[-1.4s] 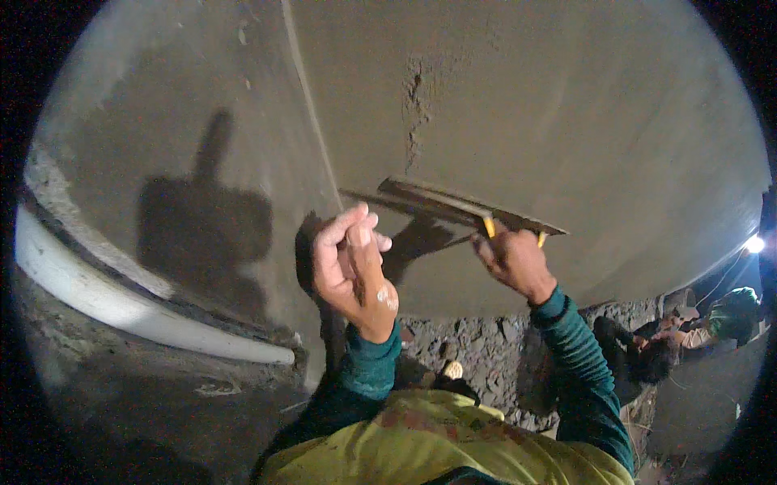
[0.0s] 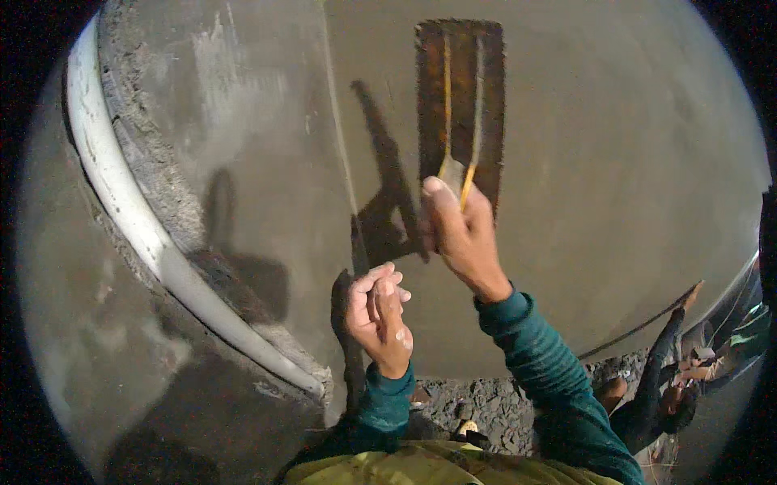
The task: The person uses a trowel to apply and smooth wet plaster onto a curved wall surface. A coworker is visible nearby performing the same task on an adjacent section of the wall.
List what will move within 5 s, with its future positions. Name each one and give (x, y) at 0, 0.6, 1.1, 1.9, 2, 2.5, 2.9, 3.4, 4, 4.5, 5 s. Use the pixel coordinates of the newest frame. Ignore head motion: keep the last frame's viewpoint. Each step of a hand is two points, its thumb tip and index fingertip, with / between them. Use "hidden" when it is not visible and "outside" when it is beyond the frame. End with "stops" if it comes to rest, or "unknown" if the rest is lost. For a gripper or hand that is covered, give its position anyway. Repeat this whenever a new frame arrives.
rusty rectangular plastering trowel with yellow handle: (460, 127) (547, 164) (472, 161) (672, 253) (685, 284) (478, 225) (366, 235) (648, 276) (409, 253) (448, 251) (649, 300)
left hand: (386, 282)/(386, 268) (370, 331)/(372, 314) (367, 348)/(370, 328) (326, 375)/(331, 350) (337, 376)/(341, 350) (372, 395)/(371, 369) (338, 408)/(339, 383) (334, 429)/(339, 401) (347, 449)/(348, 423) (327, 450)/(332, 425) (337, 430)/(343, 397)
right hand: (435, 184)/(438, 207) (523, 219)/(513, 231) (431, 232)/(434, 250) (664, 259)/(657, 271) (673, 278)/(666, 287) (430, 308)/(426, 305) (340, 314)/(353, 319) (628, 301)/(618, 311) (370, 333)/(372, 327) (405, 316)/(407, 308) (636, 304)/(627, 312)

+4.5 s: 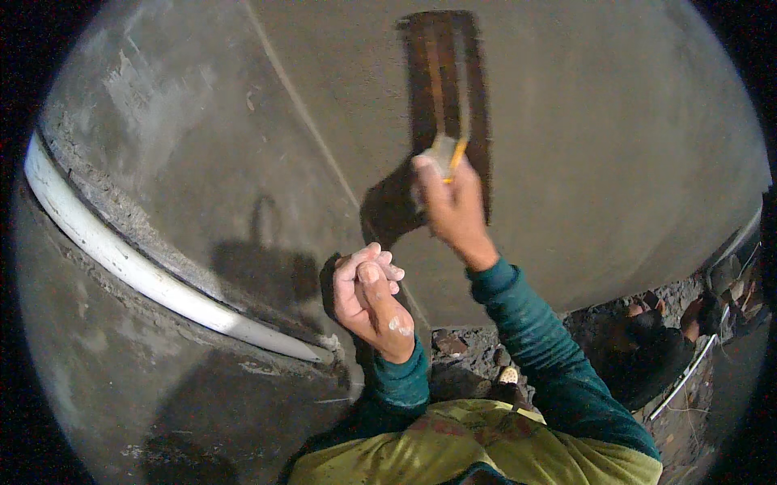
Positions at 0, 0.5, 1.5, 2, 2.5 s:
rusty rectangular plastering trowel with yellow handle: (447, 115) (647, 187) (498, 462) (350, 474) (219, 436)
left hand: (365, 266)/(370, 247) (375, 256)/(380, 238) (364, 358)/(364, 363) (261, 400)/(265, 399) (190, 357)/(193, 359)
right hand: (423, 163)/(425, 165) (636, 191)/(630, 200) (476, 463)/(483, 468) (333, 473)/(343, 482) (210, 426)/(217, 435)

